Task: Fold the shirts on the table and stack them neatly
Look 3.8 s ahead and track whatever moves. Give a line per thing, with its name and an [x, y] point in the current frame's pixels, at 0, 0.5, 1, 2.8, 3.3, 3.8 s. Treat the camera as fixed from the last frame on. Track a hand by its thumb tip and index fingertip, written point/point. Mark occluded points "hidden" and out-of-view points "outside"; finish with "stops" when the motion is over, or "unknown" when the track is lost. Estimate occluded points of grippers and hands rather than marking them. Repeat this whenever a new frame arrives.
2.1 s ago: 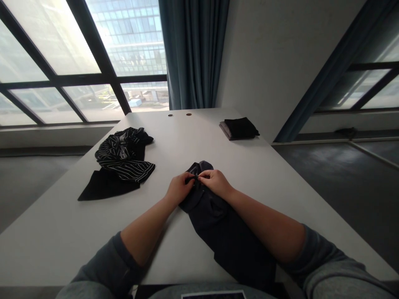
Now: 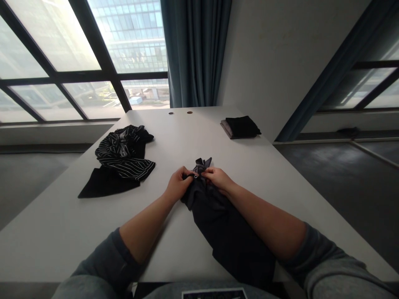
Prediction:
dark navy collared shirt: [221, 222] [220, 221] [218, 219] [138, 145] [136, 150] [136, 150]
black shirt: [242, 125] [242, 125] [242, 125] [238, 123] [227, 99] [208, 232]
left hand: [193, 177]/[193, 176] [200, 182]/[190, 184] [197, 178]/[195, 177] [145, 158]/[141, 152] [171, 151]/[170, 136] [206, 176]/[197, 169]
right hand: [200, 172]/[202, 176] [198, 173]/[201, 174] [200, 174]/[201, 176] [238, 123]/[237, 129] [255, 75]/[252, 77] [224, 154]/[224, 156]

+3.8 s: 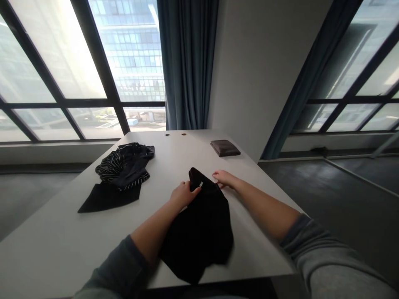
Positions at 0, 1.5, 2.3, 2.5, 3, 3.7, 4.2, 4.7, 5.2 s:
black shirt: [201, 226] [202, 231] [201, 232] [201, 233] [201, 232] [201, 234] stops
left hand: [199, 187]/[191, 182] [203, 191]/[204, 192] [200, 187]/[202, 187] [202, 189]/[204, 188] [202, 191]/[206, 190] [201, 191]/[203, 190] [202, 189]/[199, 187] [200, 189]/[201, 190] [201, 190]/[201, 190]
right hand: [213, 168]/[213, 170] [207, 189]/[205, 191] [204, 189]/[203, 191] [206, 188]/[204, 190] [208, 187]/[206, 187] [209, 188]/[207, 189] [204, 193]/[204, 189] [208, 191]/[208, 192] [207, 189]/[208, 191]

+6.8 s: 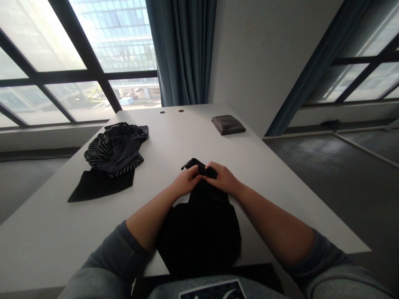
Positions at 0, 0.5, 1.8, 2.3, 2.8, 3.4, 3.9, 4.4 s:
black shirt: [201, 226] [201, 225] [169, 187] [129, 161] [123, 149] [115, 147] [106, 163] [106, 163]
gray-brown shirt with lettering: [228, 125] [228, 125] [228, 125] [228, 125] [228, 123] [221, 128] [202, 165] [207, 176]
left hand: [203, 177]/[200, 178] [201, 177]/[199, 176] [159, 152]/[158, 128] [135, 147]/[125, 142] [134, 172]/[130, 167] [123, 165]/[119, 159] [180, 181]/[182, 165] [187, 165]/[184, 165]
right hand: [205, 176]/[206, 174] [207, 173]/[203, 167] [204, 173]/[196, 162] [205, 170]/[201, 166] [219, 134]/[225, 126] [223, 138]/[224, 137] [213, 177]/[209, 177] [219, 154]/[214, 157]

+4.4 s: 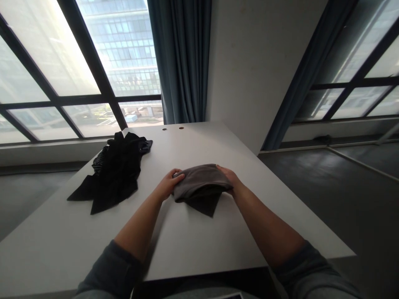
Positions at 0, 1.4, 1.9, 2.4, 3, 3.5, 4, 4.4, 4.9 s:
gray-brown shirt with lettering: [202, 184] [198, 136] [194, 162] [194, 210] [190, 199] [159, 180] [139, 159] [128, 148] [127, 144]
right hand: [214, 166]/[210, 169] [252, 35]/[229, 66] [204, 48]/[204, 67] [193, 193]/[200, 182] [201, 182]/[207, 173] [183, 174]/[179, 165] [198, 194]/[193, 188] stops

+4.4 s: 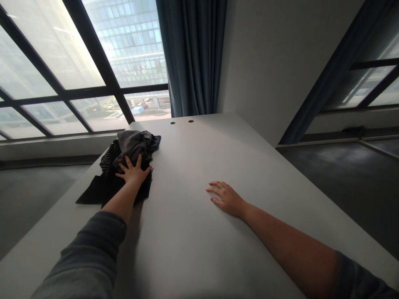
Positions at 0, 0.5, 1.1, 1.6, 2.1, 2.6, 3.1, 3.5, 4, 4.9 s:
gray-brown shirt with lettering: [135, 147] [133, 142] [134, 138] stops
left hand: [150, 166]/[137, 157] [140, 160]/[131, 152] [140, 155]/[132, 149] [155, 176]/[149, 172] [187, 206]/[190, 191] stops
right hand: [212, 199]/[206, 191] [213, 199]/[206, 192] [214, 197]/[206, 192] [218, 201]/[210, 192] [225, 204]/[218, 188] [224, 205]/[217, 188] [224, 205]/[217, 188] [224, 205]/[217, 188] [224, 205]/[217, 188] [227, 193]/[220, 188]

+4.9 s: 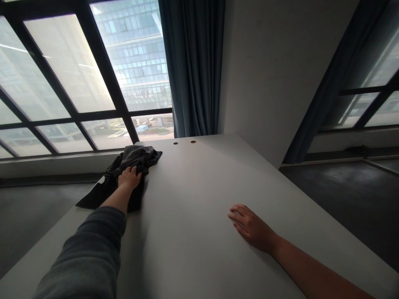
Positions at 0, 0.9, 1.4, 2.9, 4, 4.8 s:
gray-brown shirt with lettering: [137, 160] [140, 158] [190, 221] [205, 244] [223, 195] [233, 216]
left hand: [142, 173]/[136, 167] [135, 161]/[133, 159] [192, 228]/[189, 222] [187, 211]/[185, 203] [182, 187]/[181, 183] [144, 205]/[136, 207]
right hand: [235, 224]/[227, 217] [237, 224]/[227, 217] [239, 215]/[231, 210] [220, 202]/[219, 185] [245, 193]/[242, 188] [318, 212]/[307, 210]

